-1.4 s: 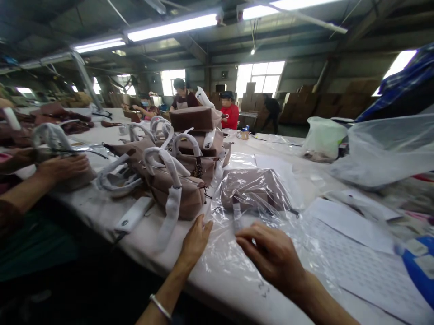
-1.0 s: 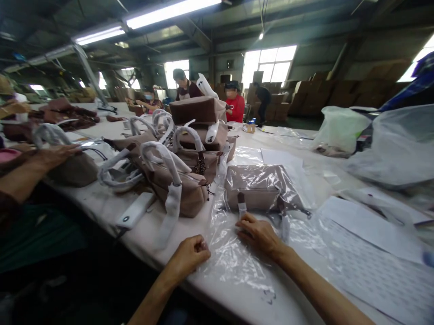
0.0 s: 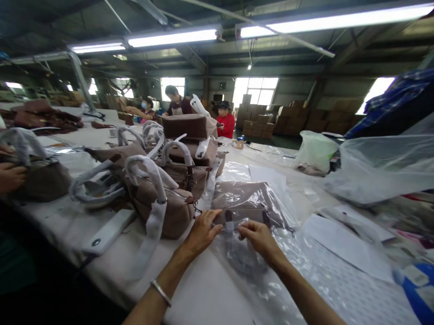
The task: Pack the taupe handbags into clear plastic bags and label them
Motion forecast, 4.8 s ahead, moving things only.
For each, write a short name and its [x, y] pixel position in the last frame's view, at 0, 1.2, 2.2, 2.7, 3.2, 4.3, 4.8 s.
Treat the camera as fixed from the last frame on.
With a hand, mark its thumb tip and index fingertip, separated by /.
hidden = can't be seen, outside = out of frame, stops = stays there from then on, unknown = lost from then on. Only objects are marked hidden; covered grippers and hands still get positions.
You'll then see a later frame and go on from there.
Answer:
clear plastic bag: [250, 237] [247, 232] [252, 228] [252, 228] [253, 227] [253, 227] [255, 232]
piece of clear tape: hidden hidden hidden hidden hidden outside [304, 248]
left hand: [221, 224]/[223, 213] [213, 228]/[212, 230] [239, 214]/[239, 212] stops
right hand: [239, 228]/[240, 235] [236, 222]/[238, 229] [250, 211]/[250, 214] [267, 203]/[269, 196] [302, 213]/[300, 212] outside [308, 256]/[309, 261]

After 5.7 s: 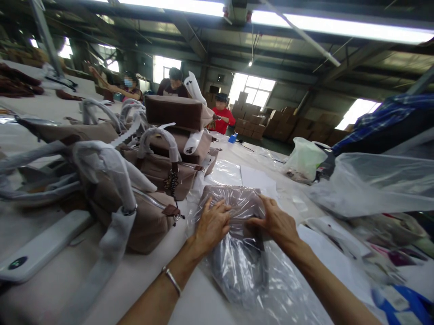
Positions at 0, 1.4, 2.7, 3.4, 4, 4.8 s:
taupe handbag: [234, 215] [240, 241] [242, 240] [242, 240] [242, 240] [237, 231]
clear plastic bag: [237, 246] [221, 278] [227, 286] [225, 291] [235, 260] [223, 248]
left hand: [228, 224]/[231, 227] outside outside outside [221, 236]/[220, 245] [226, 224]/[219, 225]
right hand: [249, 219]/[256, 199] [267, 258]/[259, 254] outside outside [265, 320]/[260, 323] outside

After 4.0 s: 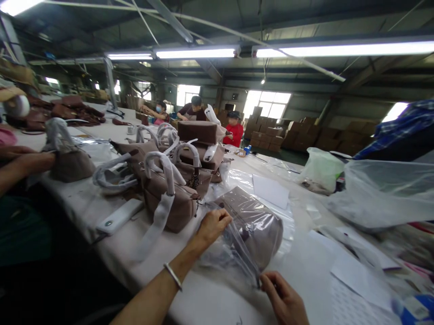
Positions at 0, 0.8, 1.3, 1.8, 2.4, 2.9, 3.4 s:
taupe handbag: [250, 227] [244, 222] [245, 221] [244, 221] [248, 226] [247, 228] [250, 230]
piece of clear tape: hidden hidden outside outside [322, 265] [231, 213] hidden
left hand: [230, 218]/[230, 225] [235, 214]/[230, 216] [236, 214]/[230, 215] [236, 215]/[230, 216] [232, 217]/[231, 217] [231, 216]/[231, 216] [239, 188]/[242, 187]
right hand: [261, 277]/[261, 287] outside outside outside [317, 282]/[328, 300] [235, 220]/[235, 222] [239, 220]/[240, 220]

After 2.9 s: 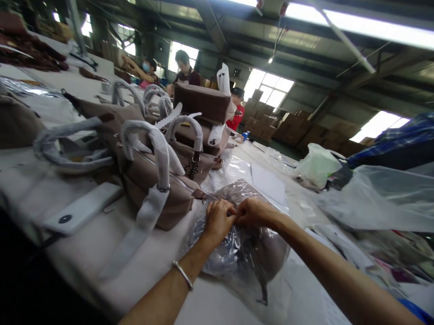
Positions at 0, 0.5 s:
left hand: [234, 215]/[235, 215] [247, 184]/[250, 182]

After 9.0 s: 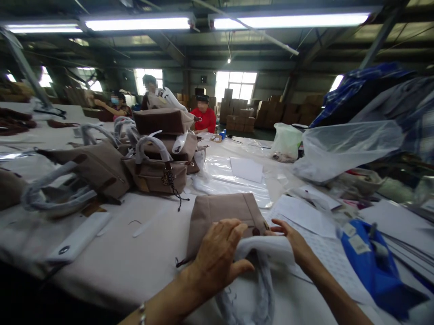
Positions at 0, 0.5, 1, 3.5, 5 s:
taupe handbag: [226, 227] [220, 225] [222, 225] [234, 224] [234, 224]
left hand: [253, 266]/[248, 233] [244, 224]/[243, 225] [236, 246]/[228, 243] [214, 184]/[218, 187] [234, 182]/[232, 182]
right hand: [268, 229]/[269, 220] [250, 220]/[244, 220] [221, 206]/[228, 222] unknown

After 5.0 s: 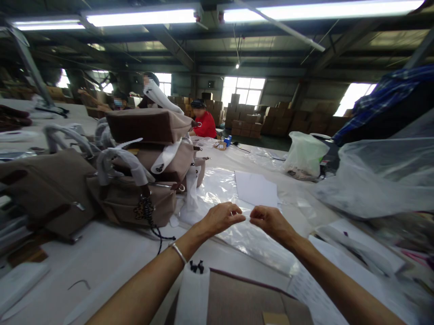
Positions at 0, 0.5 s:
left hand: [242, 220]/[239, 217] [233, 220]/[238, 219]
right hand: [251, 219]/[251, 220] [246, 226]/[242, 223]

